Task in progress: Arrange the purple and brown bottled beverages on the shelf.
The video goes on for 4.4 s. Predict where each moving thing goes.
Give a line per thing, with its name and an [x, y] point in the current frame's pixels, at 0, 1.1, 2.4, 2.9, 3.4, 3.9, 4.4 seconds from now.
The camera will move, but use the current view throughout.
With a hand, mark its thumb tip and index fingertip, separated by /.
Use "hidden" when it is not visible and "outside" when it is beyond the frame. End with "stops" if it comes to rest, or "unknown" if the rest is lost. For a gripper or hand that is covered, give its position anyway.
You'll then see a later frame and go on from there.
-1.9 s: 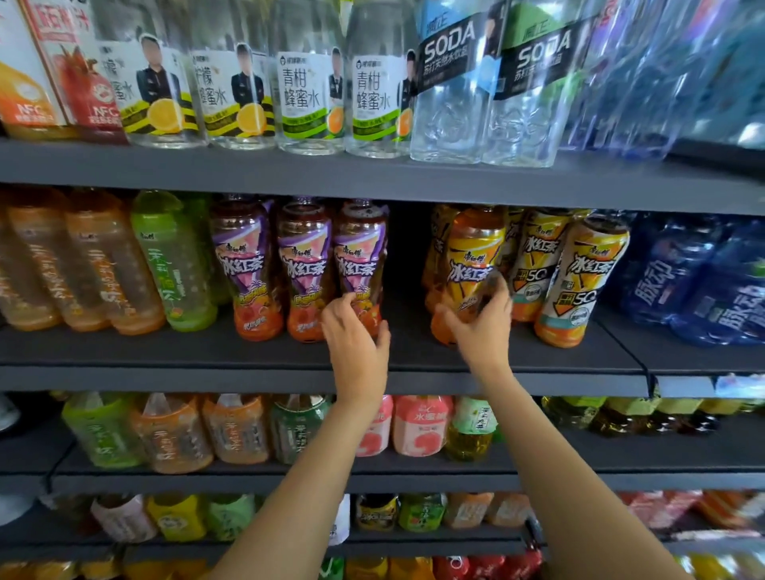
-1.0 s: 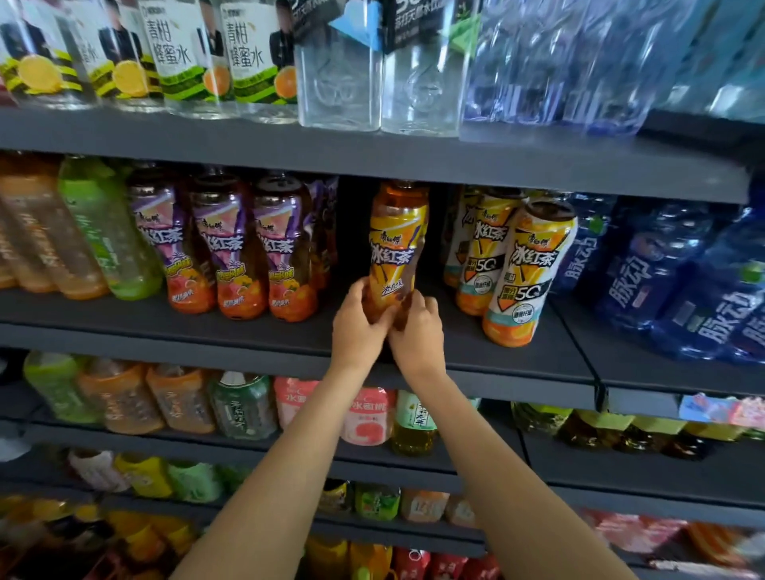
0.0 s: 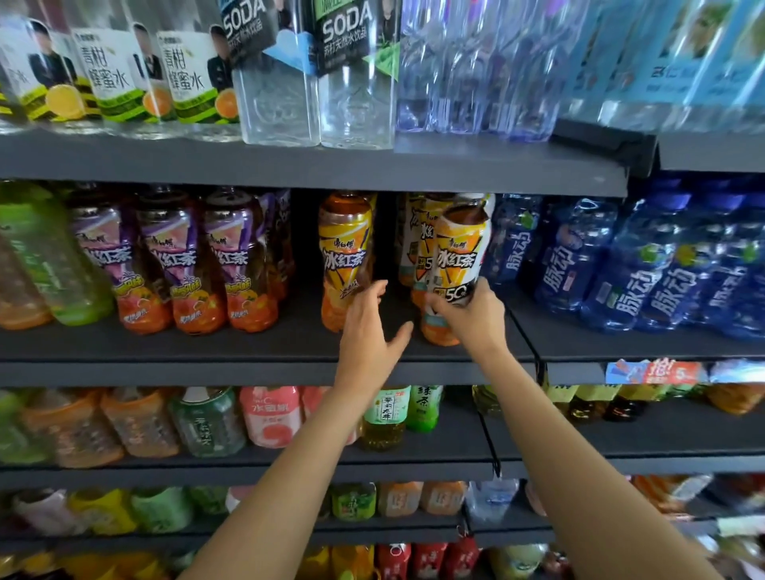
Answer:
white and yellow iced tea bottle: [454, 270] [515, 255] [517, 256] [517, 256] [514, 251] [471, 259] [470, 261]
white and yellow iced tea bottle: [423, 245] [401, 264] [405, 261] [415, 258] [416, 259] [423, 258] [423, 258]
white and yellow iced tea bottle: hidden [472, 242] [468, 236] [460, 241] [455, 197] stops
left hand: [412, 322]/[386, 280] [419, 310]/[389, 291] [419, 309]/[389, 288] [430, 307]/[397, 283] [426, 305]/[400, 285] [435, 308]/[405, 284] [432, 321]/[399, 286]
right hand: [429, 291]/[460, 283] [498, 285]/[524, 270] [449, 268]/[487, 242] [452, 272]/[484, 246] [488, 284]/[528, 266] [451, 300]/[481, 274] [452, 317]/[485, 291]

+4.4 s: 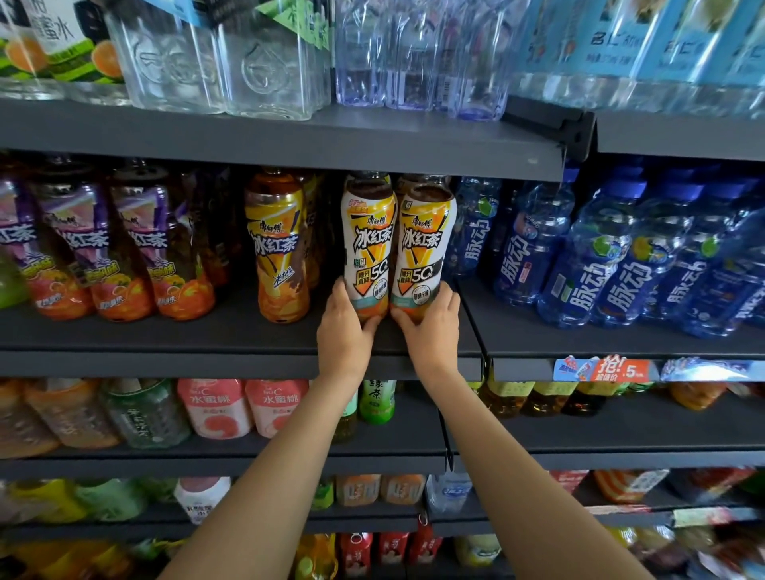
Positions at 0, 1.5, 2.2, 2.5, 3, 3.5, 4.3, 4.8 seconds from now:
white and yellow iced tea bottle: [421, 249] [416, 248] [414, 250] [414, 248] [413, 248] [413, 246] [373, 262] [348, 264]
white and yellow iced tea bottle: [409, 183] [409, 183] [409, 183] [409, 183] [409, 183] [409, 183] [471, 236] [474, 241]
blue Mizone bottle, lime label: [475, 227] [475, 222] [486, 222] [500, 223] stops
left hand: [376, 312]/[343, 274] [433, 282]/[386, 266] [428, 287]/[384, 266] [429, 284]/[385, 265] [426, 287]/[384, 265] [443, 298]/[391, 271] [398, 307]/[353, 281] [375, 309]/[328, 276]
right hand: [398, 309]/[435, 282] [444, 254]/[485, 238] [454, 268]/[447, 248] [461, 265]/[452, 240] [434, 246]/[433, 219] [438, 223]/[427, 222] [450, 263]/[476, 250] [399, 233]/[431, 224]

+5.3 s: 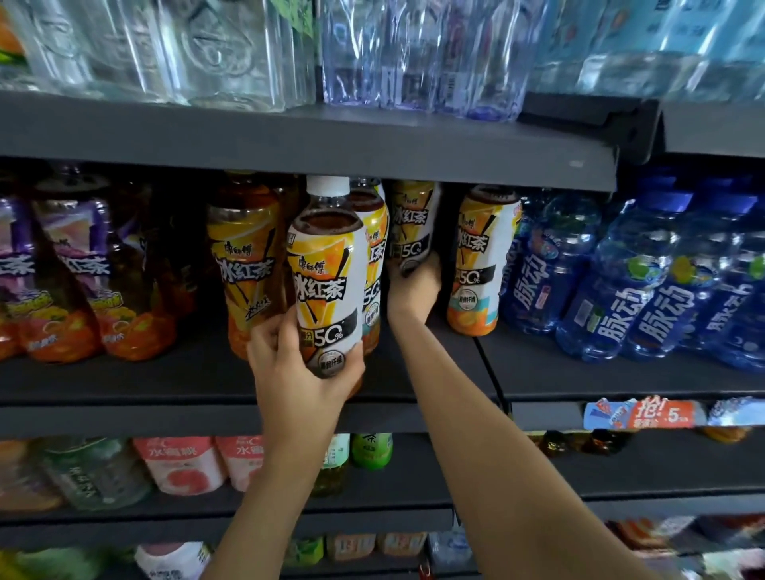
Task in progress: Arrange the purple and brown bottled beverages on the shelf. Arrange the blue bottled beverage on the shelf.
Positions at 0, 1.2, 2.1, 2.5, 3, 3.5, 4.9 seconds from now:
white and yellow iced tea bottle: [327, 287] [328, 291] [428, 285] [424, 283] [419, 272] [418, 268] [419, 278]
white and yellow iced tea bottle: [372, 257] [372, 257] [372, 257] [357, 269] [355, 268] [357, 268] [363, 278]
white and yellow iced tea bottle: [483, 259] [419, 250] [419, 236] stops
blue Mizone bottle, peach label: [551, 263] [551, 263] [551, 263] [551, 263] [551, 263] [551, 263] [532, 247]
blue Mizone bottle, lime label: [618, 277] [618, 277] [618, 277] [618, 277] [618, 277] [618, 277] [594, 268]
left hand: [356, 348]/[305, 309] [356, 343]/[301, 300] [427, 344]/[376, 301] [375, 331]/[320, 297] [368, 336]/[326, 309] [370, 341]/[325, 310] [527, 298]/[476, 268]
right hand: [396, 262]/[425, 253] [395, 286]/[427, 272] [410, 308]/[431, 279] [398, 348]/[432, 307] [393, 334]/[425, 312] [394, 337]/[428, 307] [590, 300]/[625, 245]

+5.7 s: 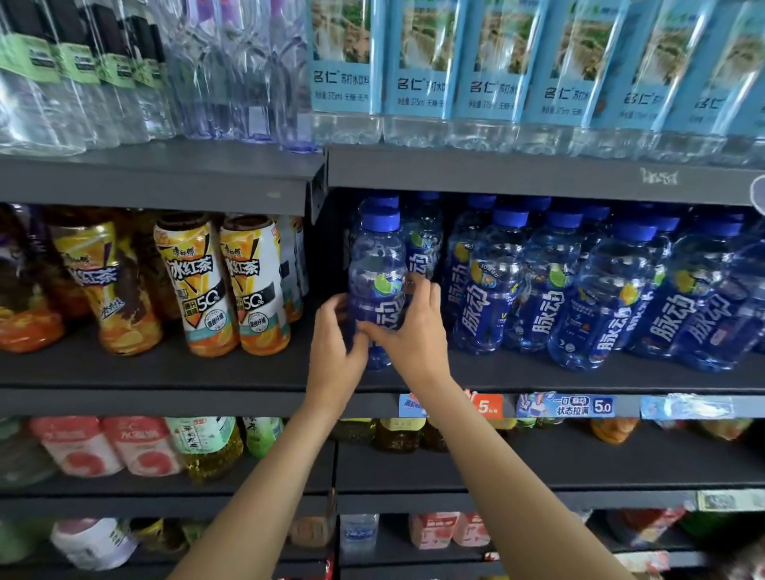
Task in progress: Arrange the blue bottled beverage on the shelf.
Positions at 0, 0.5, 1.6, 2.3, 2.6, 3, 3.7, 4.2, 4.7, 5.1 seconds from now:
blue Mizone bottle, orange fruit label: [490, 282] [493, 279] [435, 264] stops
blue Mizone bottle, lime label: [544, 282] [544, 282] [544, 282] [544, 282] [544, 282] [544, 282] [540, 277] [477, 270] [476, 268] [482, 265]
blue Mizone bottle, lime label: [465, 249] [465, 249] [469, 253] [472, 249] [466, 250] [470, 248] [537, 252] stops
left hand: [366, 328]/[349, 293] [393, 335]/[353, 303] stops
right hand: [359, 320]/[404, 274] [477, 301]/[527, 265] [448, 280]/[481, 265] [468, 289]/[483, 282] [448, 284]/[479, 273] [449, 286]/[476, 276] [513, 277]/[577, 234] [460, 269]/[515, 228] [445, 316]/[493, 294] [552, 280]/[616, 249]

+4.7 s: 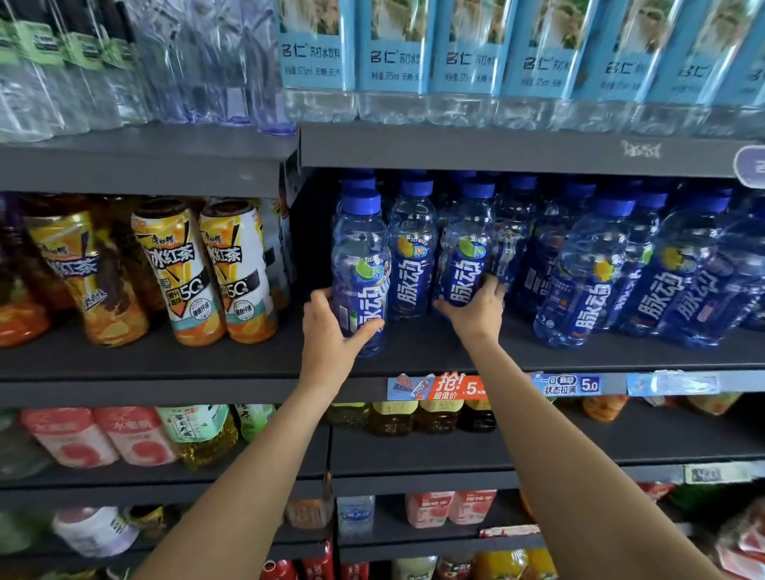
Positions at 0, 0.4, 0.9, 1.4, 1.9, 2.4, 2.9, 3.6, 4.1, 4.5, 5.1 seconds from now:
blue Mizone bottle, lime label: [464, 251] [468, 248] [468, 248] [468, 248] [468, 248] [468, 248] [468, 248] [468, 248] [472, 248] [495, 190] [495, 190]
blue Mizone bottle, orange fruit label: [583, 273] [588, 266] [479, 279] [424, 273] [422, 269] [422, 269] [422, 269] [422, 269] [422, 269] [422, 269] [415, 270]
blue Mizone bottle, lime label: [512, 234] [512, 234] [512, 234] [512, 234] [512, 234] [525, 240] [537, 255] [535, 274] [555, 274] [532, 279] [488, 273]
left hand: [378, 321]/[336, 294] [378, 319]/[336, 294] [378, 318]/[334, 292] [381, 318]/[336, 291] [403, 305]/[359, 288] [444, 298]/[406, 267] [440, 303]/[402, 270] [464, 330]/[466, 285] [466, 333]/[457, 288] [452, 329]/[461, 299] [434, 316]/[392, 291]
right hand: [434, 300]/[481, 278] [538, 261]/[601, 228] [445, 305]/[508, 283] [399, 318]/[456, 273] [486, 279]/[514, 265] [502, 227]/[539, 185] [501, 251]/[544, 209] [516, 253]/[537, 218] [527, 271]/[569, 220] [496, 299]/[546, 225] [470, 314]/[513, 252]

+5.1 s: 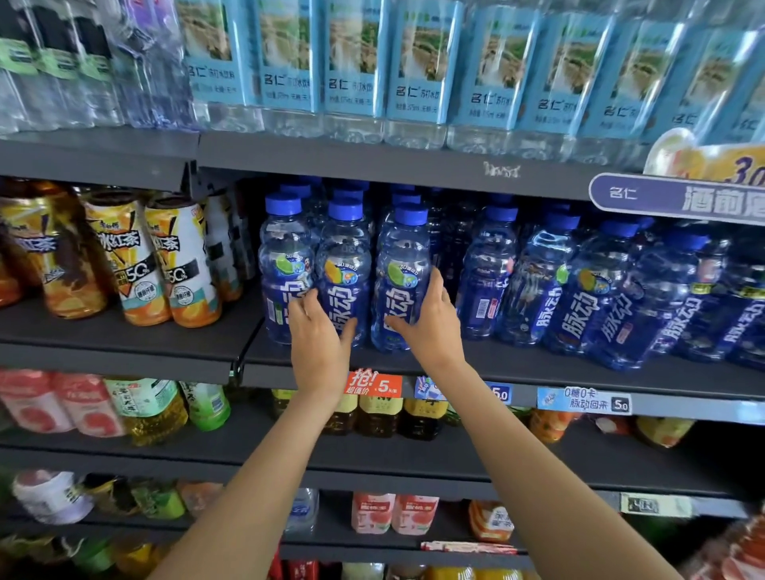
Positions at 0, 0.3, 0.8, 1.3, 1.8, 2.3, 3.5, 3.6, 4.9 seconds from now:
blue Mizone bottle, peach label: [486, 273] [485, 272] [443, 259] [442, 253] [439, 211] stops
blue Mizone bottle, lime label: [538, 279] [538, 279] [538, 279] [538, 279] [537, 272] [450, 279] [447, 280] [448, 281] [444, 275]
left hand: [351, 314]/[314, 288] [397, 327]/[372, 294] [401, 329]/[366, 292] [404, 324]/[368, 290] [401, 331]/[366, 294] [402, 332]/[367, 292] [305, 309]/[255, 292] [305, 308]/[258, 293] [441, 332]/[418, 287]
right hand: [387, 315]/[433, 261] [473, 292]/[506, 281] [433, 297]/[457, 296] [423, 287]/[458, 284] [513, 288]/[575, 266] [418, 301]/[476, 259] [419, 316]/[465, 302] [420, 316]/[466, 300] [471, 277]/[502, 272]

